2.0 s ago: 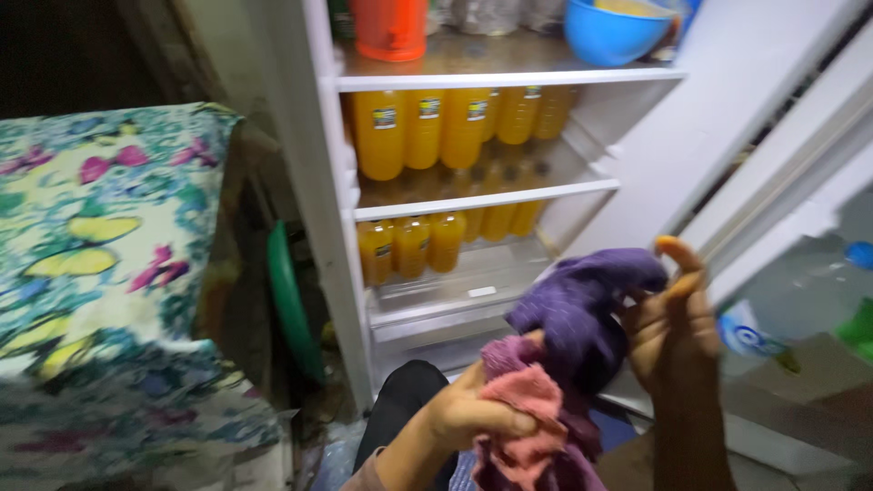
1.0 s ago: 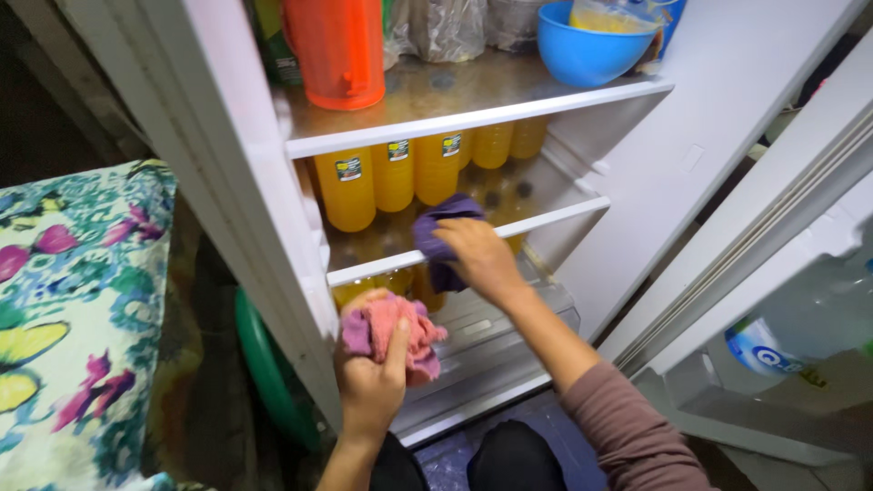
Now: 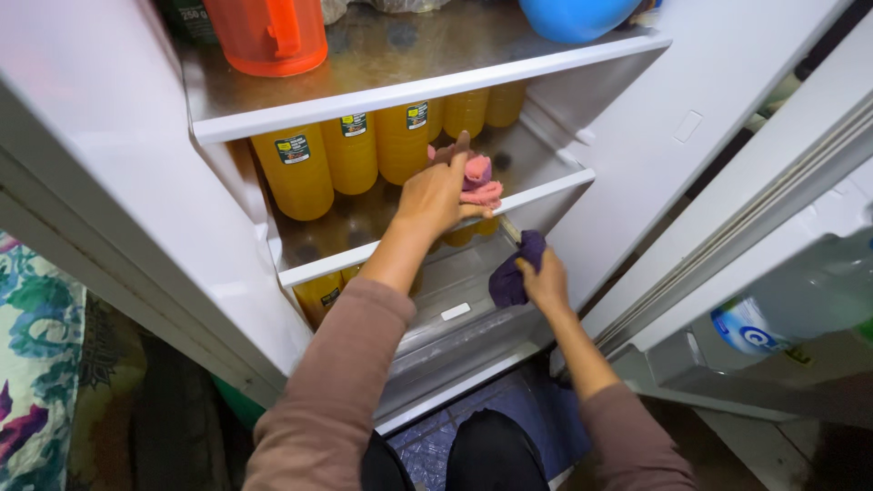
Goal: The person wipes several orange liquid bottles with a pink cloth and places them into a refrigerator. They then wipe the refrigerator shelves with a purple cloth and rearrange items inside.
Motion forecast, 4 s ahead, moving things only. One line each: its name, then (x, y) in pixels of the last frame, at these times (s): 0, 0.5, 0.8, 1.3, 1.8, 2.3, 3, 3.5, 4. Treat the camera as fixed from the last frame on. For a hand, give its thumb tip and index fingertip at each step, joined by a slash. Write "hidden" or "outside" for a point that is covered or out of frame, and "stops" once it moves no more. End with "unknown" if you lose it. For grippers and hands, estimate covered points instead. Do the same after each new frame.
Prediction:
purple dotted cloth: (516, 273) (437, 317) (474, 292) (548, 47) (386, 25) (475, 23) (455, 15) outside hidden
orange plastic pitcher: (269, 33) (269, 33) (269, 33) (269, 33) outside (232, 28) stops
crumpled clear plastic bag: (402, 5) (402, 5) (402, 5) (402, 5) (402, 5) outside outside outside outside
left hand: (485, 213)/(465, 150) (476, 243)/(466, 193) (439, 239)/(421, 198) (317, 19)/outside (264, 23)/outside outside outside outside outside
right hand: (518, 264)/(534, 254) (389, 357)/(392, 330) (456, 310)/(468, 290) (564, 58)/outside (378, 61)/(361, 33) (440, 50)/(450, 18) (452, 23)/outside outside (390, 32)/(378, 9)

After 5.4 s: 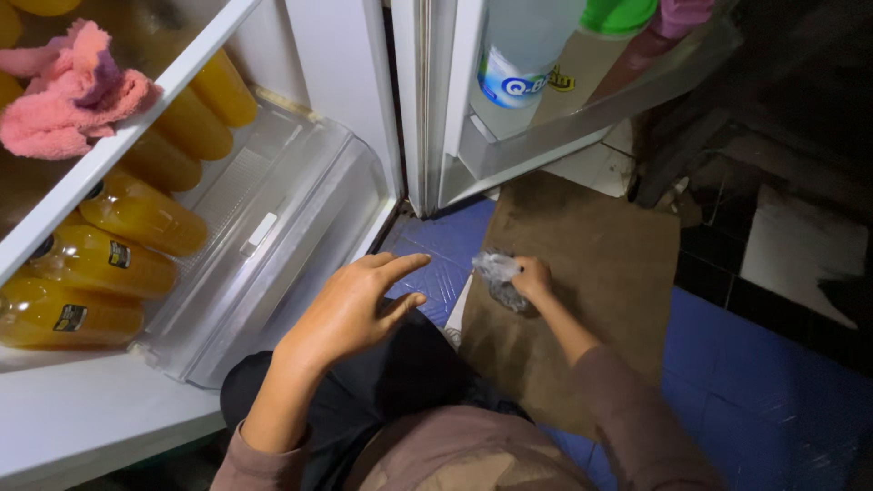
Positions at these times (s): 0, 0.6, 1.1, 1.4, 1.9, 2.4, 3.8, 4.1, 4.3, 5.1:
purple dotted cloth: hidden outside outside outside outside hidden (254, 460) (244, 460) (196, 473) hidden
orange plastic pitcher: outside outside outside outside outside outside (251, 356) (240, 361) (221, 361) outside
crumpled clear plastic bag: (499, 280) (503, 298) (503, 298) (503, 298) (503, 298) (503, 298) (503, 298) (503, 298) (503, 298) hidden
left hand: (421, 303)/(425, 259) (391, 256)/(381, 220) unknown
right hand: (509, 272)/(508, 260) (462, 219)/(461, 194) outside outside outside outside (268, 443)/(151, 418) (261, 437)/(158, 432) (221, 443)/(142, 429) outside

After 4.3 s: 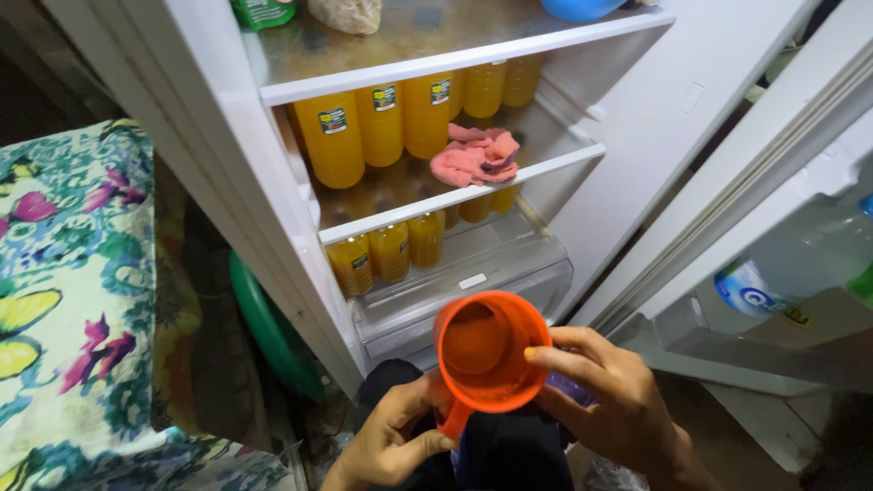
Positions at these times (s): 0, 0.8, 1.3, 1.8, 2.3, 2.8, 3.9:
purple dotted cloth: (566, 391) (308, 419) (396, 329) (441, 11) (474, 14) stops
orange plastic pitcher: (491, 352) outside outside outside stops
small knotted bag of beige food: (345, 12) (345, 12) (345, 12) (345, 12) outside (459, 138) (483, 236)
left hand: (457, 448)/(456, 421) outside outside (334, 289)/(313, 277) (378, 142)/(359, 66) (375, 146)/(350, 80) (454, 223)/(442, 186)
right hand: (528, 394)/(531, 351) (274, 388)/(243, 312) (415, 225)/(398, 197) outside outside (507, 134)/(461, 123) (479, 257)/(498, 227)

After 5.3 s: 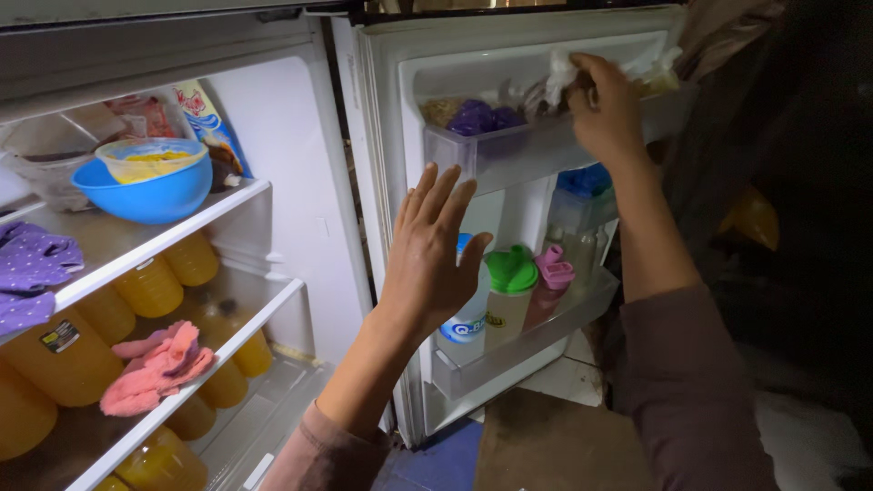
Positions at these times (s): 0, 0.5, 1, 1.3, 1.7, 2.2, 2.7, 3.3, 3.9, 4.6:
purple dotted cloth: (30, 273) (30, 273) outside outside outside outside outside outside outside outside
left hand: (483, 239)/(469, 182) (300, 265)/(275, 233) outside outside outside outside outside outside outside outside
right hand: (574, 89)/(573, 66) (434, 142)/(433, 117) outside outside outside outside outside outside (1, 255)/outside outside

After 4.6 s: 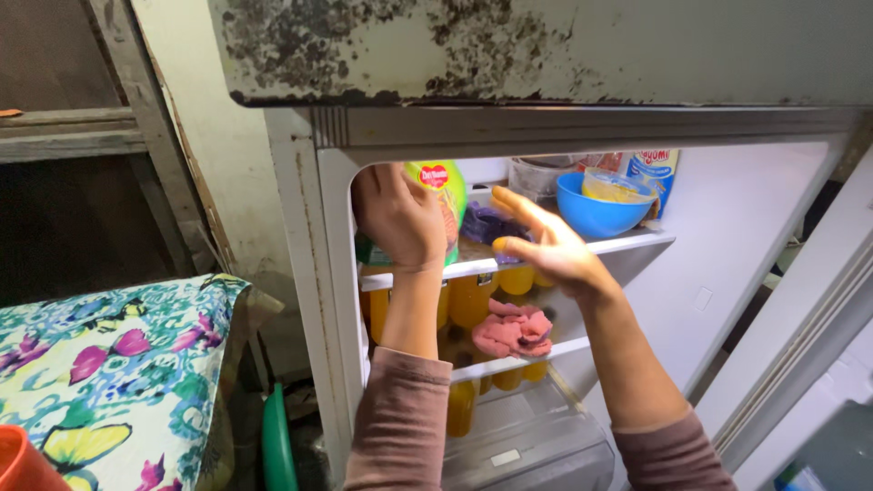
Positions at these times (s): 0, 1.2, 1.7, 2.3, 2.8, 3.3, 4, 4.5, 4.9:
purple dotted cloth: (491, 226) (476, 198) (596, 243) (634, 239) (483, 210) (550, 199) (554, 199) (558, 192) (568, 191)
light green Del Monte sauce pouch: (439, 205) (409, 194) stops
dark green Del Monte pouch: (371, 248) (376, 205) stops
blue bowl with yellow food: (604, 205) (604, 205) (604, 205) (579, 202) (443, 177) (436, 178) stops
left hand: (398, 170)/(395, 150) (447, 232)/(447, 223) (454, 235)/(452, 226) (460, 236)/(457, 225) (456, 229)/(454, 194) (452, 233)/(454, 223) (514, 206)/(507, 184) (544, 181)/(531, 150) (533, 160)/(516, 144)
right hand: (494, 247)/(486, 197) (475, 205)/(482, 198) (598, 234)/(607, 233) (613, 213)/(615, 205) (461, 200)/(477, 161) (559, 208)/(557, 191) (563, 204)/(562, 194) (560, 200)/(562, 190) (570, 196)/(572, 187)

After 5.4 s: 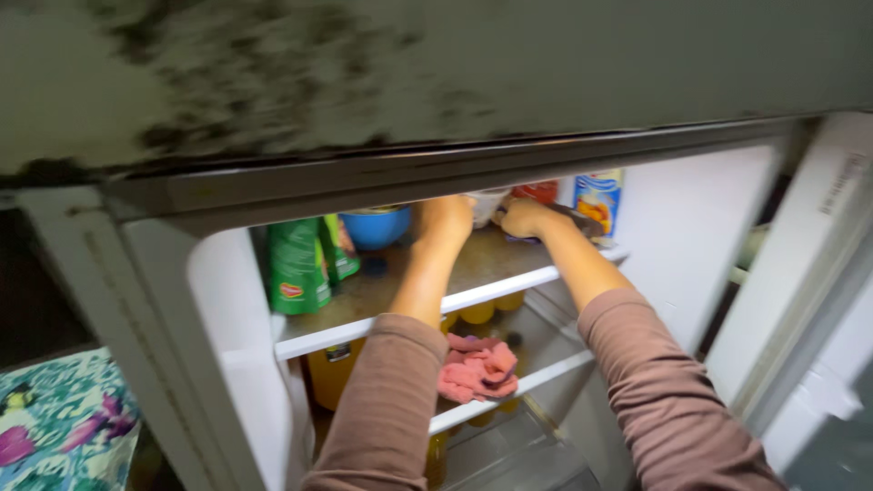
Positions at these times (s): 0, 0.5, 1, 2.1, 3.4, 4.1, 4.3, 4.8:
purple dotted cloth: (510, 225) (522, 239) (515, 221) (507, 206) (556, 238) stops
small bag of brown paste: (584, 224) (584, 224) (584, 224) (584, 224) (557, 202) (438, 246) stops
blue and white mayonnaise pouch: (596, 200) (596, 200) (596, 200) (596, 200) (596, 200) (572, 196) (615, 196) (569, 188)
left hand: (470, 198)/(457, 187) (479, 188)/(468, 178) (479, 185)/(467, 173) (456, 190)/(456, 194) (496, 218)/(494, 197) (532, 208)/(537, 197) (548, 217)/(548, 196) (560, 185)/(552, 168)
right hand: (493, 217)/(497, 205) (530, 242)/(506, 235) (500, 242)/(479, 223) (507, 217)/(497, 200) (605, 195)/(594, 188) (588, 229)/(579, 194) (625, 209)/(657, 167) (617, 159)/(596, 153)

